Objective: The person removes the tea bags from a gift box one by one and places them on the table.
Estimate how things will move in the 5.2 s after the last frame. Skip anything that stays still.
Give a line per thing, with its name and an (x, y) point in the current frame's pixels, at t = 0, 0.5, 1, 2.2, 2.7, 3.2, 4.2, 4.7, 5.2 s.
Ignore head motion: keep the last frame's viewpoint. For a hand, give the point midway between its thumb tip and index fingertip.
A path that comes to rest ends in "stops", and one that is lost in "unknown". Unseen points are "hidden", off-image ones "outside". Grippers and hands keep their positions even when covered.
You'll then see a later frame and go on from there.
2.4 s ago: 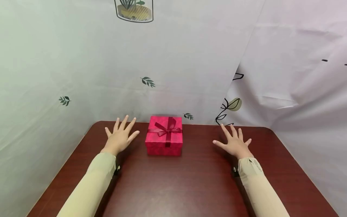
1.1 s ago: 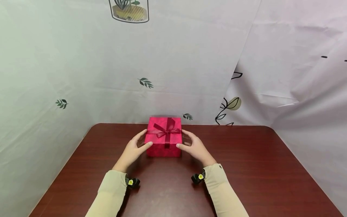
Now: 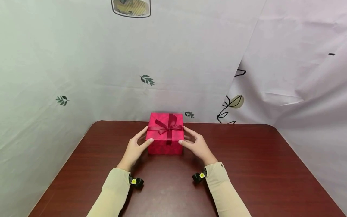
red gift box lid with bow: (165, 128) (165, 126) (163, 122) (127, 125) (122, 133) (124, 139) (126, 141) (123, 140) (123, 140)
left hand: (147, 134) (147, 131) (141, 127) (97, 123) (93, 131) (98, 140) (104, 142) (108, 133) (127, 127)
right hand: (179, 135) (180, 133) (178, 130) (140, 135) (131, 141) (131, 146) (133, 148) (133, 152) (154, 139)

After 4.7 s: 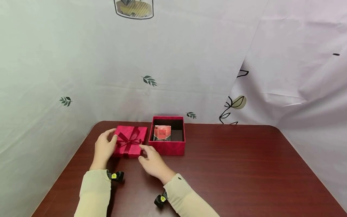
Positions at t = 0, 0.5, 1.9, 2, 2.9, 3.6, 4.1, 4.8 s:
red and black tea bag: (162, 133) (162, 133) (162, 133) (162, 133) (161, 133) (162, 131) (165, 128) (183, 124)
left hand: (110, 133) (129, 127) unknown
right hand: (135, 152) (156, 139) (164, 130) (164, 131) (164, 129) (163, 127) (169, 124) (191, 121)

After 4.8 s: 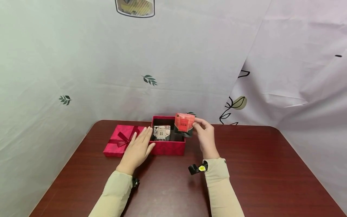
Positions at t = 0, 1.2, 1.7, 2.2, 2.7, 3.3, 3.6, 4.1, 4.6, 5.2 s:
red and black tea bag: (184, 124) (196, 134) (194, 137) (192, 139) stops
right hand: (191, 121) (202, 130) (201, 133) (197, 135) (197, 132) (182, 126) (175, 126) (168, 124) (168, 125) (166, 127)

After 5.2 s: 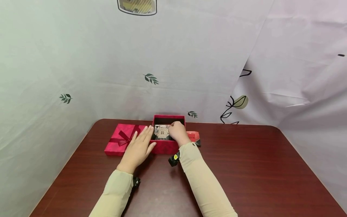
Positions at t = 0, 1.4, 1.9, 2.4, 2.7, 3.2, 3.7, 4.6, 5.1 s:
beige and black tea bag: (162, 132) (161, 131) (162, 128) (164, 125) (167, 123) (185, 122) (197, 121) (213, 130) (210, 136)
right hand: (167, 126) (163, 129) (165, 127) (168, 124) (173, 122) (192, 124) (205, 122) (221, 130) (217, 136)

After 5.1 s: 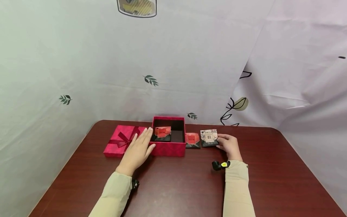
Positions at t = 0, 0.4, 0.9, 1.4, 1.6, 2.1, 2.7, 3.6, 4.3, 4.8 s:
right hand: (217, 137) (216, 140) (216, 141) (216, 133) (211, 131) (197, 127) (175, 128) (166, 132) stops

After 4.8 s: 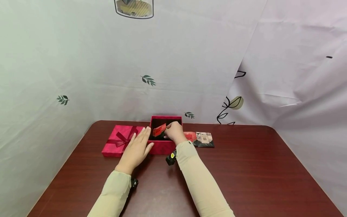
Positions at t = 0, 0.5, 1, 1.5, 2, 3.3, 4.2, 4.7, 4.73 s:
red and black tea bag: (160, 131) (160, 130) (159, 128) (160, 123) (168, 121) (198, 121) (217, 129) (222, 134) (222, 134)
right hand: (162, 130) (162, 131) (162, 127) (164, 123) (173, 122) (208, 123) (226, 130) (230, 136) (230, 136)

